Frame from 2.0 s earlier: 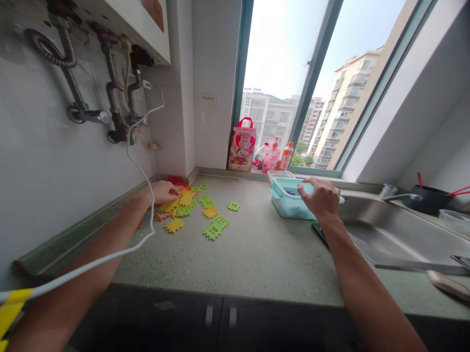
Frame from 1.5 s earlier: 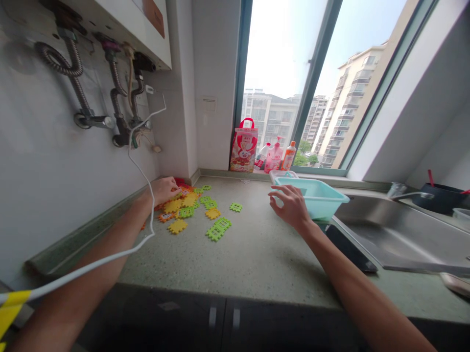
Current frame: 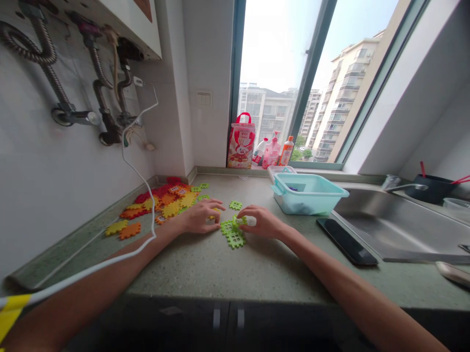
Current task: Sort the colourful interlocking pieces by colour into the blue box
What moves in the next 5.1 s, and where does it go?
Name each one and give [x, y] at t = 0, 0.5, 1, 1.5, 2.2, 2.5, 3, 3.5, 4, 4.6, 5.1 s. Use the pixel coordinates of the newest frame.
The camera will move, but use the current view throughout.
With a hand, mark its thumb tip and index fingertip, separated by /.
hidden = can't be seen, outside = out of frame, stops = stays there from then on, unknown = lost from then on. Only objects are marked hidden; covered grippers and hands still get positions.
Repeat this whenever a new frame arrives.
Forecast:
green interlocking piece: [236, 239] [245, 224] [249, 213] [238, 224] [302, 181] hidden hidden hidden hidden hidden hidden
green interlocking piece: [228, 228] [231, 225] [232, 226] [231, 226] [298, 181] hidden hidden hidden hidden hidden hidden
green interlocking piece: [235, 205] [235, 205] [235, 205] [235, 205] [235, 205] [235, 205] [248, 209] [236, 222] stops
green interlocking piece: [205, 198] [205, 198] [205, 198] [205, 198] [215, 207] [225, 215] [231, 223] [228, 223] [227, 222] [226, 224] [231, 225]
green interlocking piece: hidden hidden hidden hidden hidden [220, 205] [230, 211] [229, 212] [229, 212] [230, 213] [225, 207]
yellow square interlocking piece: [212, 213] [212, 213] [212, 213] [212, 213] [217, 219] [223, 231] [224, 236] [225, 238] [228, 240] [228, 240] [224, 237]
left hand: [219, 227]/[217, 227] [225, 231]/[224, 227] [225, 232]/[228, 227] [205, 200]/[207, 199] [219, 216]/[216, 204] [225, 228]/[227, 210] [226, 234]/[232, 208] [226, 236]/[231, 204] [229, 236]/[230, 205] [232, 241]/[232, 206] [229, 233]/[228, 205]
right hand: [241, 227]/[236, 221] [244, 231]/[244, 224] [248, 220]/[244, 211] [236, 232]/[233, 224] [296, 185]/[301, 181] [280, 186]/[278, 178] [247, 212]/[246, 208] [234, 228]/[232, 221] [235, 228]/[233, 221] [235, 230]/[229, 223] [236, 230]/[230, 224]

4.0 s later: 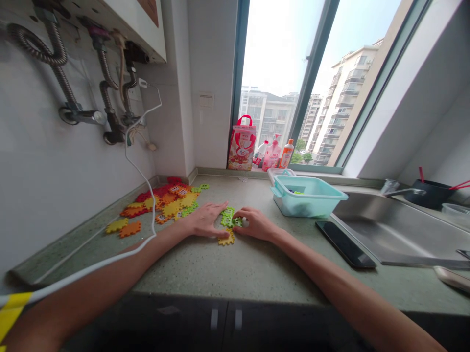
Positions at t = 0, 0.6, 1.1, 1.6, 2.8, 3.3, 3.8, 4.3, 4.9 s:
green interlocking piece: [237, 222] [235, 224] [236, 224] [238, 220] [261, 187] hidden hidden hidden hidden
green interlocking piece: [227, 222] [226, 224] [233, 226] [235, 223] [261, 186] hidden hidden hidden hidden
green interlocking piece: [228, 212] [229, 213] [225, 208] [231, 213] [260, 186] hidden hidden hidden hidden
yellow square interlocking piece: [226, 238] [226, 238] [224, 238] [229, 250] stops
green interlocking piece: [188, 210] [188, 210] [188, 210] [188, 210] hidden [225, 230] [222, 231] [222, 231] [227, 231]
green interlocking piece: hidden hidden hidden hidden hidden [233, 216] [241, 215] [225, 227] [230, 230]
left hand: [228, 237]/[230, 206] [231, 242]/[232, 207] [228, 234]/[227, 206] [233, 245]/[234, 207] unknown
right hand: [234, 228]/[233, 221] [234, 231]/[228, 223] [236, 231]/[229, 224] [236, 225]/[236, 219] [264, 196]/[263, 189] [279, 190]/[279, 183] [243, 219]/[241, 213] [227, 235]/[223, 231] [227, 240]/[227, 232]

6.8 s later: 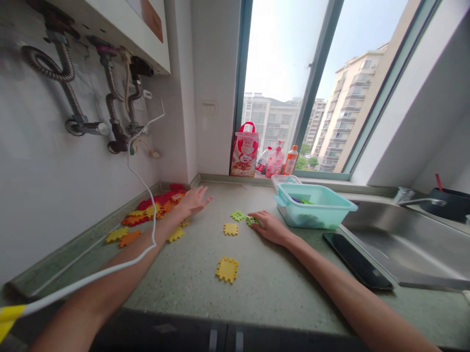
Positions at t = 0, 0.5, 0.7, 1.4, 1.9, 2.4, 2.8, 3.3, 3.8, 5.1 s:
yellow square interlocking piece: [227, 269] [227, 269] [227, 269] [227, 269] [227, 269] [227, 269] [227, 269] [227, 269] [227, 269] [240, 244]
green interlocking piece: [251, 221] [253, 222] [252, 222] [258, 234] [258, 234] [258, 234] [258, 234] [258, 234] [253, 234] hidden
green interlocking piece: [237, 215] [237, 215] [237, 215] [246, 219] [243, 220] [253, 212] [306, 182] [258, 213] [253, 230] hidden
green interlocking piece: hidden hidden hidden [250, 211] [251, 221] [260, 214] [312, 187] [266, 215] [259, 232] hidden
yellow patterned interlocking piece: [231, 229] [231, 229] [231, 229] [231, 229] [231, 229] [231, 229] [232, 219] stops
left hand: [212, 199]/[208, 190] [197, 199]/[185, 198] [201, 201]/[191, 198] [237, 233]/[246, 224] [234, 232]/[244, 212] [234, 228]/[241, 212] [225, 217]/[235, 211] [225, 216]/[234, 211] [225, 217]/[234, 212] [235, 216]/[228, 213]
right hand: [252, 225]/[247, 217] [252, 225]/[247, 217] [252, 225]/[247, 218] [249, 214]/[250, 211] [247, 225]/[247, 221] [255, 218]/[258, 212] [305, 188]/[311, 184] [264, 219]/[266, 215] [259, 242]/[256, 232] [245, 244]/[236, 245]

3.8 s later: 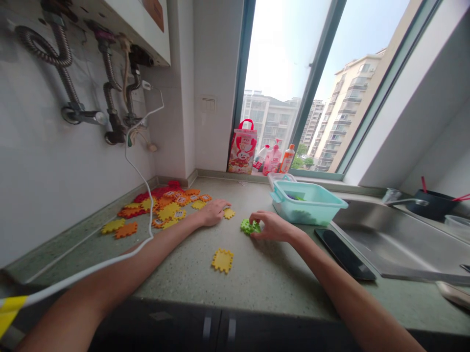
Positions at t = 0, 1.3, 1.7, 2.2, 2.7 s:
yellow square interlocking piece: [222, 260] [235, 237] [245, 205] [236, 220] [283, 184]
yellow patterned interlocking piece: [228, 213] [227, 210] [236, 219] [234, 222] [283, 185]
yellow interlocking piece: [198, 204] [198, 204] [198, 204] [210, 206] [221, 208]
left hand: [221, 212]/[230, 207] [231, 211]/[224, 208] [235, 227]/[238, 209] [213, 200]/[206, 201] [220, 213]/[212, 216]
right hand: [253, 236]/[250, 227] [240, 238]/[232, 238] [249, 211]/[242, 207] [239, 226]/[235, 220] [284, 191]/[283, 183]

